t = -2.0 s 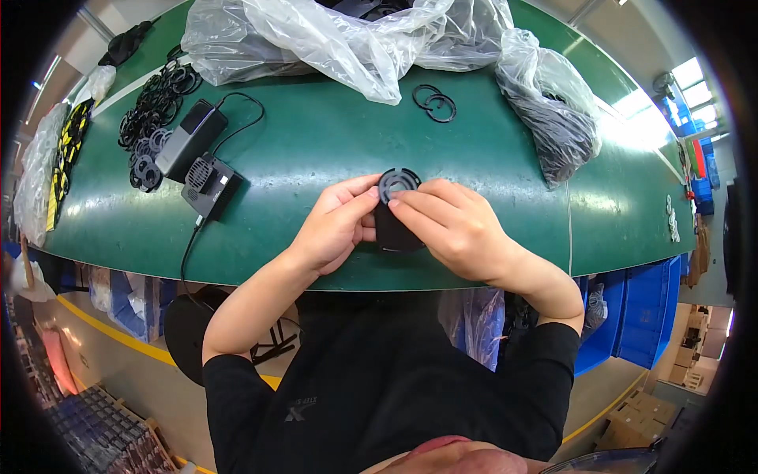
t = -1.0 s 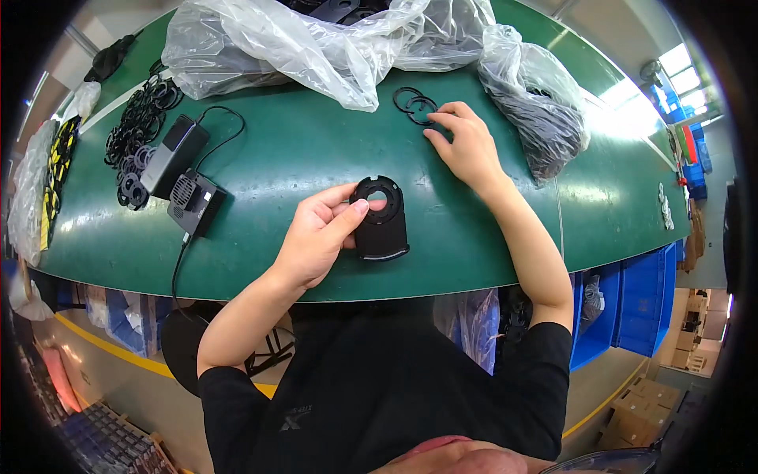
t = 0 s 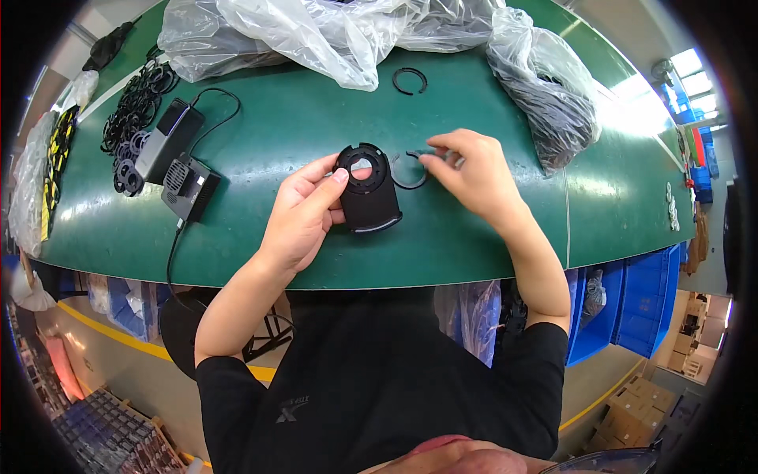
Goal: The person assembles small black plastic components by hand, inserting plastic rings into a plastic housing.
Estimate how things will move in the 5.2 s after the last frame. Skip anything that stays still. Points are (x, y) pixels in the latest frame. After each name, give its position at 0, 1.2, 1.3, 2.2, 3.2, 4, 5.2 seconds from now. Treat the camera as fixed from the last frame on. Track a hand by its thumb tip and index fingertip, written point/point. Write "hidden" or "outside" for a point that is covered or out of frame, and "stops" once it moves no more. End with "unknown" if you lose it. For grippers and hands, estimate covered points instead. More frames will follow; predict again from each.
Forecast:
black plastic housing: (368, 191) (382, 199) (383, 199) (381, 223) (379, 228) (379, 203) (376, 217)
black plastic split ring: (409, 171) (377, 173) (378, 172) (382, 197) (384, 203) (374, 179) (368, 194)
left hand: (343, 168)/(362, 156) (362, 184)/(379, 159) (362, 185)/(379, 160) (371, 205)/(385, 182) (367, 198)/(378, 197) (369, 205)/(375, 177) (368, 204)/(374, 171)
right hand: (426, 163)/(430, 135) (389, 200)/(395, 151) (389, 200)/(397, 151) (388, 190)/(386, 170) (384, 188)/(380, 186) (393, 200)/(405, 182) (396, 199)/(391, 187)

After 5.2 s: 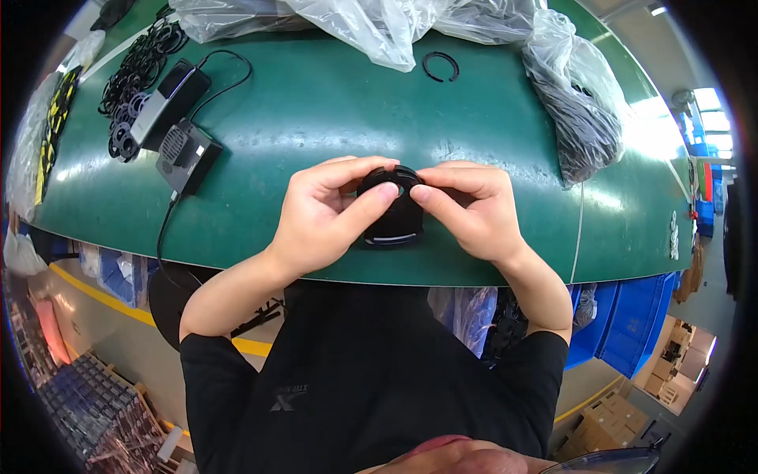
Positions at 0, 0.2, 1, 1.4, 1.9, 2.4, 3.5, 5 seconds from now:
black plastic housing: (392, 211) (388, 225) (397, 235) (411, 203) (408, 195) (407, 200) (413, 203) (524, 306)
black plastic split ring: (392, 188) (384, 202) (391, 213) (407, 179) (403, 172) (404, 175) (407, 181) (533, 301)
left hand: (386, 196)/(396, 161) (388, 195)/(392, 178) (384, 195)/(397, 187) (394, 196)/(406, 178) (390, 192)/(403, 170) (388, 193)/(401, 168) (390, 200)/(405, 179) (374, 218)/(390, 199)
right hand: (416, 194)/(411, 180) (405, 203)/(402, 190) (404, 199)/(402, 191) (428, 164)/(422, 154) (418, 181)/(412, 147) (410, 186)/(402, 169) (421, 177)/(420, 140) (530, 307)/(529, 302)

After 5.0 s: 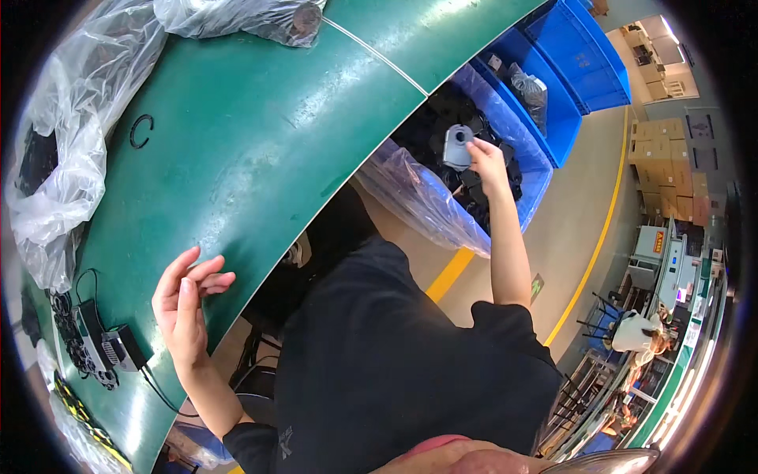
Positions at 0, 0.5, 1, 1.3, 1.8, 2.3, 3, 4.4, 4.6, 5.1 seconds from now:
black plastic housing: hidden hidden hidden (29, 193) (66, 137) (67, 285) (172, 266) (160, 279) (156, 276) (159, 272)
left hand: (186, 278)/(193, 247) (183, 259)/(186, 233) (205, 257)/(194, 230) (200, 254)/(185, 231) (210, 255)/(196, 232) (147, 289)/(100, 283) (177, 243)/(170, 220) (165, 253)/(165, 224) stops
right hand: (463, 144)/(458, 141) (446, 140)/(454, 134) (383, 179)/(356, 169) (81, 141)/(79, 130) (72, 112)/(72, 98) (83, 233)/(70, 231) outside (163, 228)/(150, 219) (166, 230)/(150, 217) (166, 226)/(159, 216)

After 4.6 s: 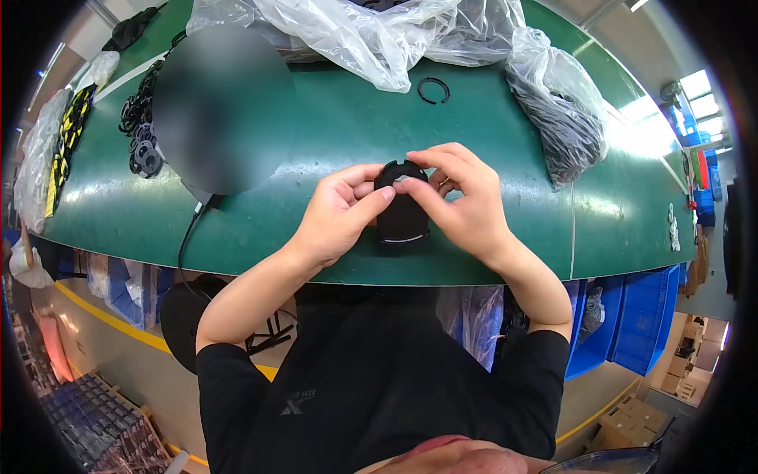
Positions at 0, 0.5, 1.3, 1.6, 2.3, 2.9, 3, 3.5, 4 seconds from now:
black plastic housing: (402, 207) (403, 206) (401, 207) (401, 207) (397, 196) (395, 189) (394, 188) (404, 193) (403, 196)
black plastic split ring: (434, 90) (434, 90) (434, 90) (433, 89) (443, 196) (433, 188) (430, 184) (403, 173) (402, 179)
black notched plastic disc: (400, 181) (401, 181) (401, 183) (399, 184) (392, 174) (388, 169) (386, 168) hidden hidden
left hand: (390, 190)/(401, 174) (392, 191)/(402, 171) (392, 190)/(403, 171) (389, 186)/(400, 172) (381, 177)/(392, 161) (372, 167)/(387, 157) (372, 169)/(386, 158) (385, 180)/(401, 161) (390, 185)/(402, 168)
right hand: (415, 183)/(415, 160) (415, 180)/(408, 163) (419, 181)/(411, 172) (433, 106)/(436, 99) (438, 174)/(431, 169) (431, 205)/(428, 165) (431, 199)/(432, 158) (407, 198)/(419, 151) (409, 203)/(414, 161)

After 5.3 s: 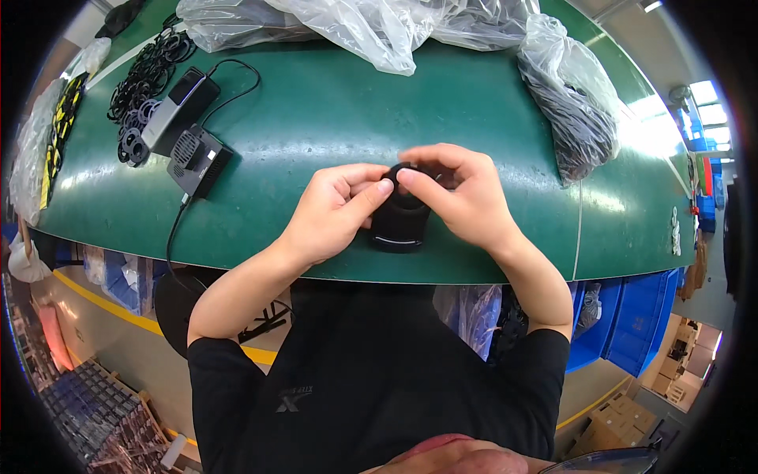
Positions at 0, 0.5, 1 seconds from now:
black plastic housing: (399, 213) (397, 190) (396, 192)
black plastic split ring: (405, 187) (397, 169) (398, 169)
right hand: (406, 179)/(405, 160) (413, 192)/(423, 156) (415, 193)/(427, 176)

